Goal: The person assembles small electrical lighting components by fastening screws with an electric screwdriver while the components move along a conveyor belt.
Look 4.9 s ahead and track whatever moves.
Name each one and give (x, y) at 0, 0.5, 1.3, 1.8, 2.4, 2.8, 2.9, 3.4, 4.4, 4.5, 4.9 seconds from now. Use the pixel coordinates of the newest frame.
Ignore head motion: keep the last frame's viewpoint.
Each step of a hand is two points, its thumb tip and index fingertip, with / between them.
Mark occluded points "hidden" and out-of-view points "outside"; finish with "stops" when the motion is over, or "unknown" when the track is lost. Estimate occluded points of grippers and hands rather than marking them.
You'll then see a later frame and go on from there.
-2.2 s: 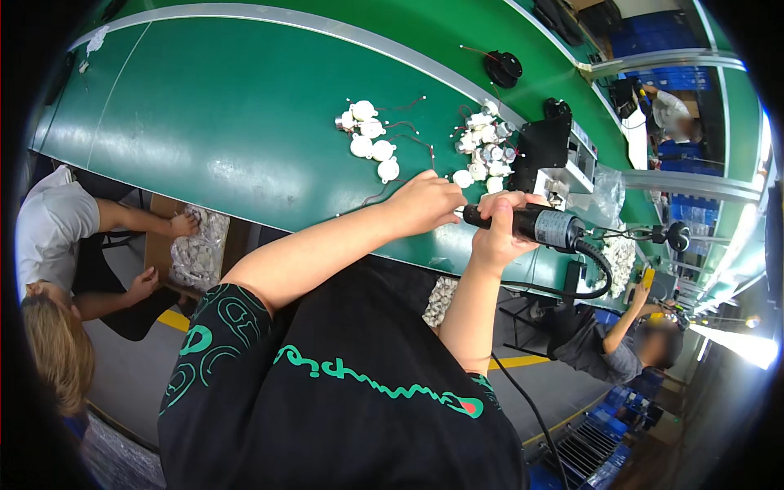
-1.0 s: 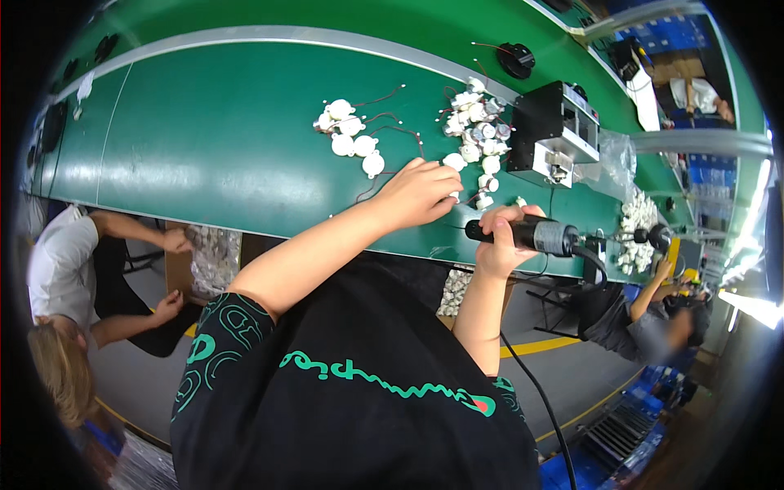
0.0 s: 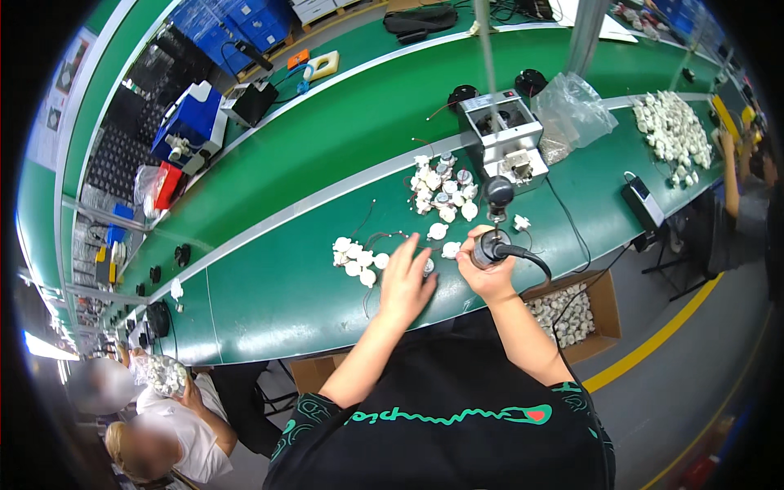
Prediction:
black electric screwdriver: (489, 249) (529, 220) (546, 178) (472, 243) (454, 249) (453, 249) (450, 250) (442, 259) (482, 252) stops
round white wired component: (428, 266) (427, 265) (436, 284) (426, 278) (431, 277) stops
left hand: (430, 276)/(426, 251) (430, 277)/(427, 255) (434, 276)/(429, 274) (440, 285)/(429, 263) (447, 286)/(437, 266) (447, 285)/(438, 267) (447, 285)/(438, 266) (448, 284)/(440, 266) (447, 284)/(436, 268) (443, 283)/(435, 269) (435, 281)/(438, 270)
right hand: (458, 254)/(471, 233) (492, 222)/(505, 207) (517, 178)/(532, 162) (443, 254)/(452, 222) (430, 254)/(443, 221) (429, 253)/(441, 224) (426, 255)/(438, 225) (418, 268)/(427, 239) (454, 254)/(467, 227) (458, 257)/(471, 231) unknown

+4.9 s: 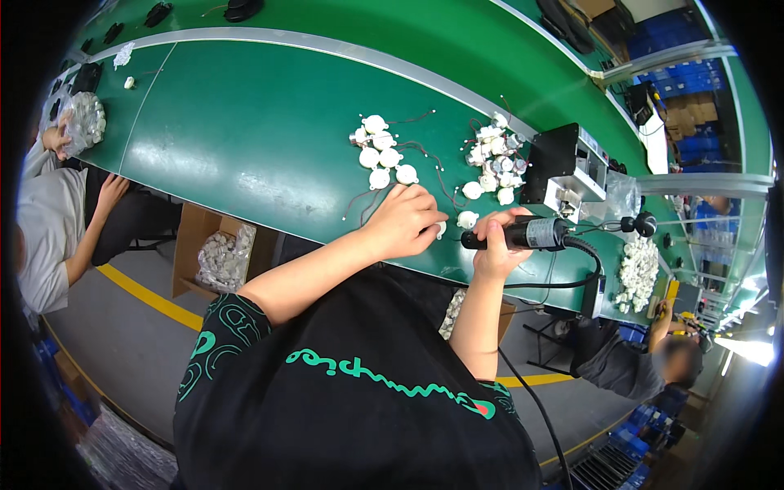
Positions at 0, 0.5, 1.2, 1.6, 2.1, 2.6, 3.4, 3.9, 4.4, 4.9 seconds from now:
black electric screwdriver: (521, 245) (519, 237) (506, 226) (496, 218) (498, 221) (599, 259) (584, 249) (539, 248) (532, 266) (527, 262)
round white wired component: (440, 229) (438, 230) (429, 239) (419, 201) (406, 153) stops
round white wired component: (467, 219) (467, 219) (467, 219) (467, 221) (467, 223) (467, 225) (454, 243) (458, 241) (463, 248) hidden
left hand: (432, 228)/(443, 220) (427, 227)/(442, 221) (426, 248)/(435, 236) (408, 222)/(415, 214) (429, 230)/(449, 215) (446, 232)/(450, 225) (447, 254)/(456, 242) (453, 258)/(468, 240) (455, 257)/(467, 244) (457, 257)/(465, 246)

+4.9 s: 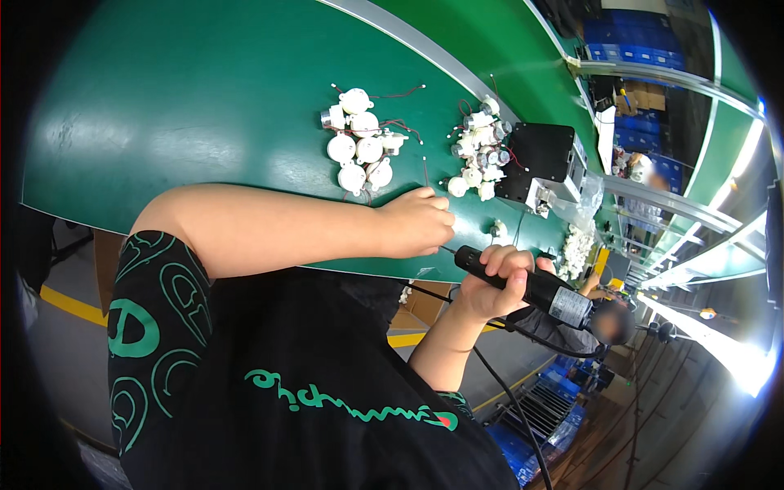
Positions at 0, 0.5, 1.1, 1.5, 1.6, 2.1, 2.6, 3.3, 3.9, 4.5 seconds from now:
black electric screwdriver: (529, 284) (531, 282) (529, 281) (521, 284) (520, 284) (535, 295) (503, 270) (478, 256) (482, 257) (591, 226)
round white wired component: hidden hidden hidden hidden hidden (440, 240) (455, 197) (396, 149) (390, 132) (390, 132)
round white wired component: (457, 186) (457, 186) (457, 186) (457, 186) (457, 186) (457, 186) (457, 186) (457, 186) (430, 183) (436, 188)
left hand: (429, 251)/(438, 241) (431, 253)/(438, 240) (431, 253)/(440, 240) (430, 252)/(435, 241) (431, 252)/(435, 241) (425, 248)/(436, 235) (433, 204)/(439, 194) (384, 152)/(406, 137) (422, 188)/(433, 171) (426, 191)/(438, 176)
right hand: (521, 274)/(548, 256) (525, 270)/(551, 253) (517, 267)/(541, 257) (501, 261)/(527, 263) (500, 262)/(523, 265) (520, 275)/(543, 268) (479, 247)/(503, 246) (459, 243)/(479, 237) (464, 242)/(482, 237) (588, 207)/(595, 211)

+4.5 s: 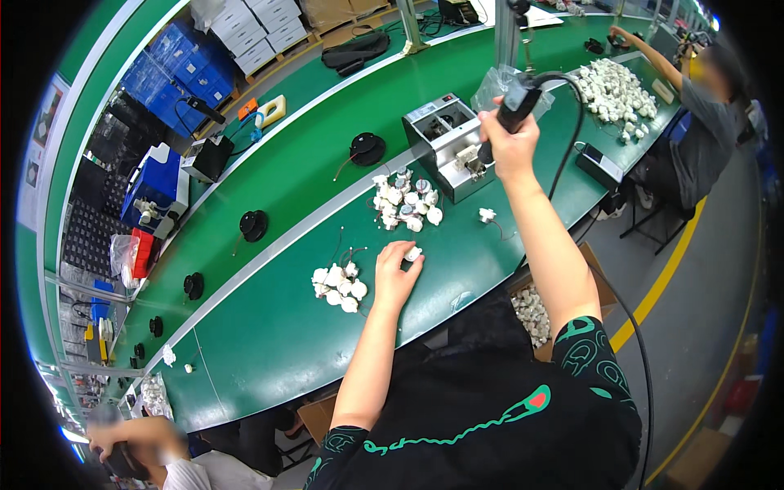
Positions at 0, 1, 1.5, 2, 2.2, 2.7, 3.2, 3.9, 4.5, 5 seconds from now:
black electric screwdriver: (512, 113) (444, 213) (439, 215) (427, 223) (427, 221) (475, 199) (441, 221) (441, 228) (492, 278) (472, 296)
round white wired component: (413, 254) (424, 253) (425, 252) (424, 252) (423, 252) (420, 254) (403, 264) (371, 285) stops
round white wired component: (486, 216) (486, 216) (486, 216) (486, 216) (486, 216) (486, 216) (486, 216) (486, 216) (488, 233) (457, 270)
left hand: (420, 257)/(412, 244) (434, 261)/(425, 243) (435, 260)/(427, 244) (434, 259)/(427, 246) (434, 260)/(426, 247) (427, 262)/(416, 248) (399, 274)/(395, 270) (409, 286)/(407, 263) (477, 236)/(483, 222) (457, 288)/(460, 274)
right hand: (482, 116)/(495, 104) (413, 223)/(425, 193) (410, 223)/(417, 198) (399, 239)/(404, 221) (398, 237)/(404, 220) (445, 218)/(455, 199) (432, 232)/(440, 212) (439, 246)/(444, 219) (476, 291)/(489, 265) (441, 311)/(450, 284)

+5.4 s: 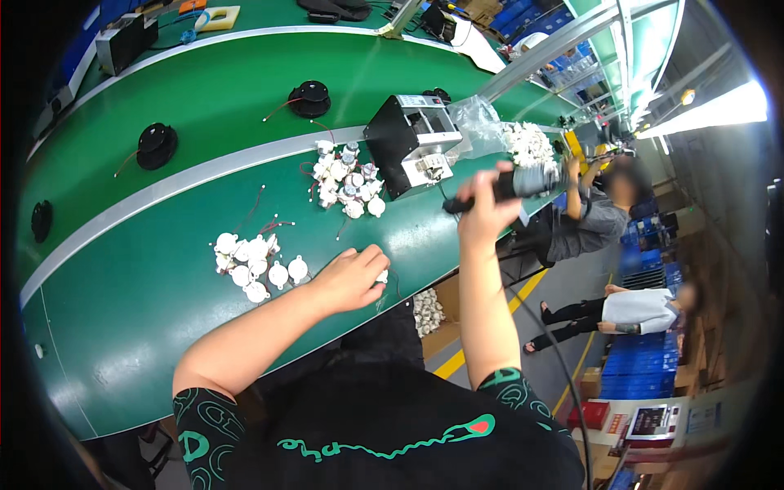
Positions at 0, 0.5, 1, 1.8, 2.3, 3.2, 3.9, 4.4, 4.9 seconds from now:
black electric screwdriver: (505, 187) (486, 198) (456, 245) (450, 245) (443, 247) (465, 225) (448, 230) (443, 230) (477, 192)
round white wired component: (381, 277) (383, 279) (382, 275) (384, 275) (385, 277) (378, 249) (375, 289) stops
left hand: (378, 288)/(382, 269) (385, 290)/(387, 270) (386, 286)/(384, 267) (389, 287)/(383, 270) (389, 288)/(383, 271) (392, 282)/(385, 262) (360, 250)/(373, 232) (364, 256)/(380, 236) (369, 274)/(375, 253)
right hand: (475, 175)/(494, 167) (464, 188)/(482, 177) (428, 243)/(446, 215) (427, 241)/(443, 209) (415, 246)/(434, 221) (443, 219)/(458, 199) (419, 227)/(435, 211) (409, 230)/(428, 212) (455, 180)/(477, 172)

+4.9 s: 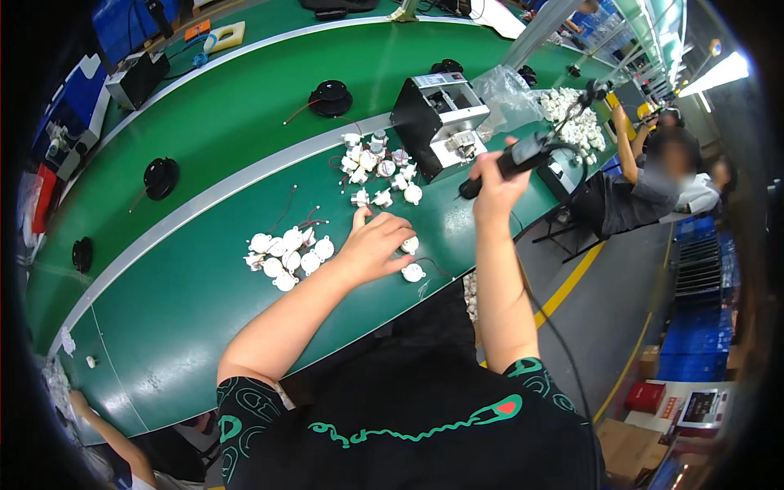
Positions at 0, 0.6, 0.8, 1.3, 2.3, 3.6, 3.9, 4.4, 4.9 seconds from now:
black electric screwdriver: (508, 164) (516, 155) (484, 200) (456, 202) (462, 206) (467, 210) (464, 215) (456, 213) (447, 211)
round white wired component: (360, 197) (360, 197) (360, 197) (360, 197) (360, 197) (360, 197) (360, 197) (355, 220) (351, 242)
left hand: (407, 259)/(411, 238) (411, 255)/(403, 233) (411, 250)/(402, 226) (413, 255)/(409, 233) (417, 260)/(409, 237) (363, 262)/(364, 252) (319, 268)/(320, 257) (335, 231)/(334, 216) (330, 246)/(330, 230)
right hand: (483, 154)/(506, 143) (485, 147)/(502, 133) (450, 199)/(476, 158) (422, 202)/(444, 169) (438, 201)/(456, 178) (434, 217)/(451, 203) (439, 221)/(458, 200) (438, 227)/(456, 202) (437, 229)/(450, 199)

